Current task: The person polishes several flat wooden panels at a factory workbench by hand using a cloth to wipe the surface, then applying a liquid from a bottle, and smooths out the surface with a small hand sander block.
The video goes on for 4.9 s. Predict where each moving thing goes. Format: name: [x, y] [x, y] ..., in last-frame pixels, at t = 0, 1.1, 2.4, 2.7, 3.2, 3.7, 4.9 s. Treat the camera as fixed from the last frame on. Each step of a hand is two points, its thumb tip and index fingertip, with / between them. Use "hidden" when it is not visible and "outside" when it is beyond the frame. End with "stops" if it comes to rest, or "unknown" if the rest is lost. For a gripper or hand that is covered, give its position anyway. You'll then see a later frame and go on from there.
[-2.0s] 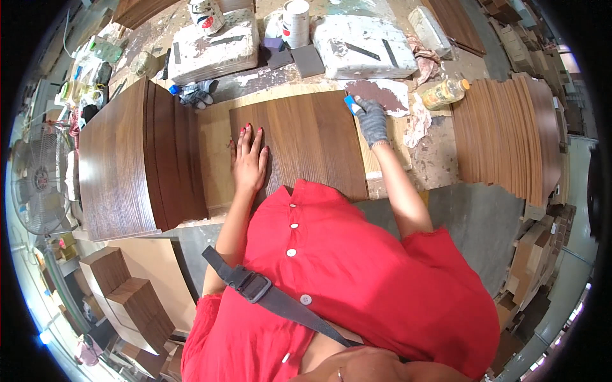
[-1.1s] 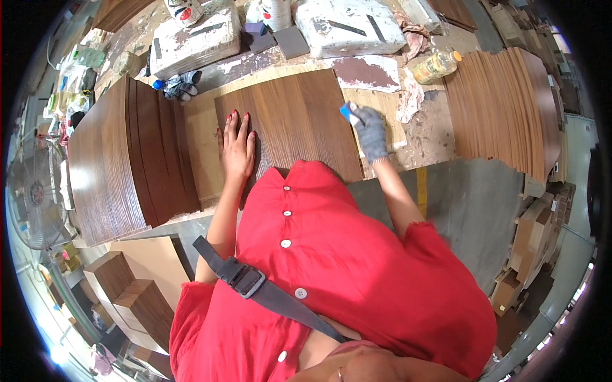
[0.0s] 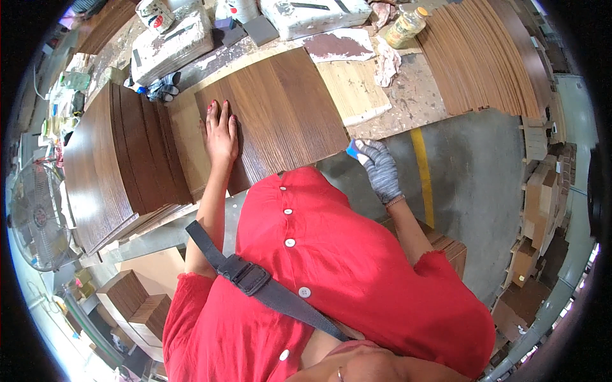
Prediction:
small blue and purple sanding block: [353, 149] [246, 193] [276, 179] [352, 151] [361, 146] [381, 117] [220, 167]
left hand: [232, 118]/[225, 102] [234, 133]/[227, 111] [233, 132]/[227, 110] [231, 133]/[225, 113] [230, 134]/[224, 113] [255, 126]/[240, 111] [286, 121]/[270, 104]
right hand: [360, 157]/[356, 144] [246, 206]/[243, 179] [273, 185]/[278, 163] [345, 154]/[356, 144] [355, 148]/[366, 138] [390, 113]/[378, 121] [228, 166]/[216, 160]

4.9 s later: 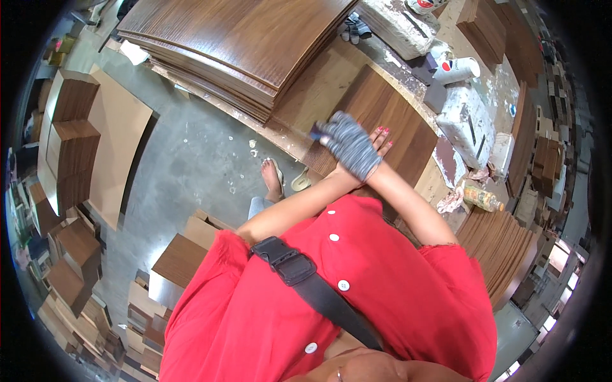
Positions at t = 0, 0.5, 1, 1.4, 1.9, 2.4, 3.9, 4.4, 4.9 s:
small blue and purple sanding block: [318, 133] [340, 97] [368, 66] [346, 97] [373, 61] [401, 84] [435, 145] [395, 220] [421, 231]
right hand: [324, 140]/[321, 125] [342, 105]/[340, 93] [365, 68]/[370, 58] [346, 101]/[345, 88] [368, 59]/[377, 54] [396, 85]/[402, 80] [432, 143]/[434, 142] [386, 223]/[396, 217] [414, 230]/[422, 226]

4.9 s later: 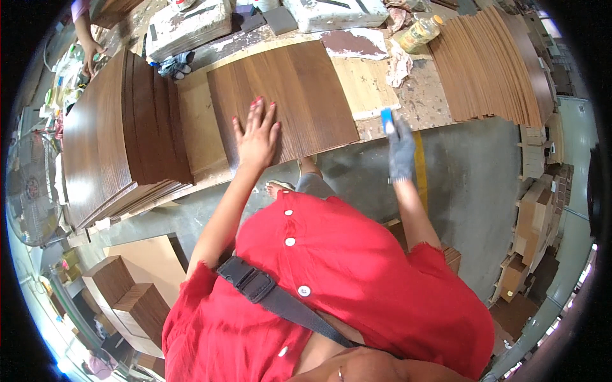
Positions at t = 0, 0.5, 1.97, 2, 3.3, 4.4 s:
small blue and purple sanding block: [387, 119] [353, 51] stops
stained white cloth: [399, 63] [396, 56] [326, 132] [329, 131] [387, 128] [219, 64]
left hand: [278, 125]/[271, 104] [272, 133]/[262, 111] [256, 124]/[252, 101] [256, 124]/[252, 101] [259, 125]/[252, 102] [268, 126]/[258, 110]
right hand: [388, 125]/[393, 113] [387, 68]/[406, 62] [320, 158]/[313, 152] [330, 152]/[324, 147] [387, 133]/[387, 133] [213, 84]/[213, 82]

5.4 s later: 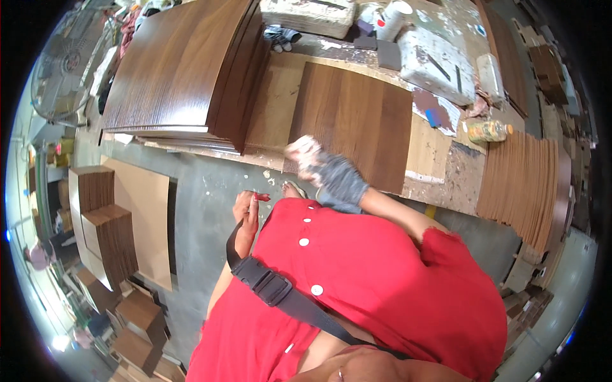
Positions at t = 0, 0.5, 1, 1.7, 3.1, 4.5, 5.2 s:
stained white cloth: [305, 156] [378, 171] [439, 172] [452, 157] stops
flat metal scraper blade: [438, 67] [438, 67] [438, 67] [435, 70] hidden [366, 25] [423, 117]
left hand: [255, 196]/[265, 199] [312, 128]/[319, 125] [340, 115]/[339, 93] outside outside outside outside
right hand: [314, 177]/[305, 170] [364, 190]/[363, 181] [423, 180]/[427, 173] [445, 80]/[446, 73] outside [375, 29]/[371, 23] [422, 123]/[425, 112]

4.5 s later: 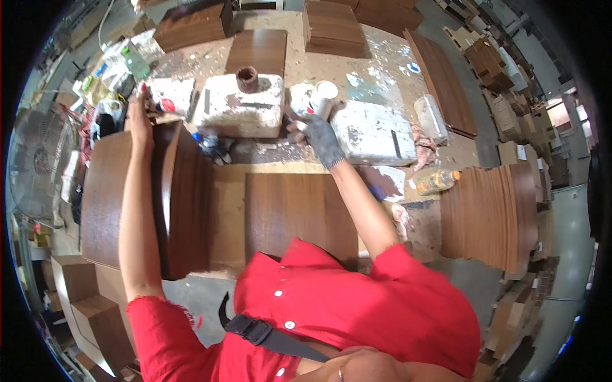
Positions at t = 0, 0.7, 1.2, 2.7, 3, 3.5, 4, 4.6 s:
flat metal scraper blade: [292, 118] [365, 190] [364, 188] stops
paint-stained Pepsi paper cup: [171, 98] [169, 89] [172, 89] [175, 91] [178, 91] [176, 90] [172, 93] [185, 92]
left hand: [139, 94]/[150, 91] [136, 87]/[145, 83] [137, 87]/[144, 79] [140, 83]/[149, 81] [143, 83]/[152, 78] [140, 85]/[148, 78] [133, 92]/[141, 83] [157, 83]/[155, 78]
right hand: [299, 124]/[296, 116] [365, 196]/[366, 185] stops

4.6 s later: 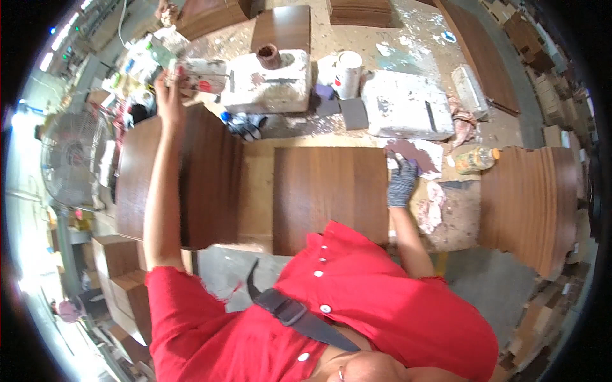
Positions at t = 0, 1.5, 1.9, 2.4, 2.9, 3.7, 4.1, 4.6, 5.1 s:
small blue and purple sanding block: hidden [410, 168] [408, 164] [360, 186] [345, 192] [354, 192] [360, 187] [363, 185] [411, 165]
flat metal scraper blade: [394, 159] [436, 167] [415, 166] [384, 172] [360, 193] [370, 197] [412, 115] stops
paint-stained Pepsi paper cup: [202, 77] [271, 51] stops
left hand: [173, 74]/[172, 70] [302, 203]/[301, 192] [341, 202]/[342, 188] [360, 198]/[358, 184] [347, 202]/[346, 185] [353, 203]/[350, 189] [357, 193]/[352, 192] [359, 195]/[359, 190] [345, 212]/[339, 190]
right hand: [396, 168]/[396, 155] [434, 169]/[434, 161] [409, 165]/[411, 158] [384, 186]/[381, 172] [367, 200]/[367, 185] [375, 205]/[377, 190] [415, 130]/[420, 118] [368, 191]/[366, 181] [417, 173]/[421, 158]

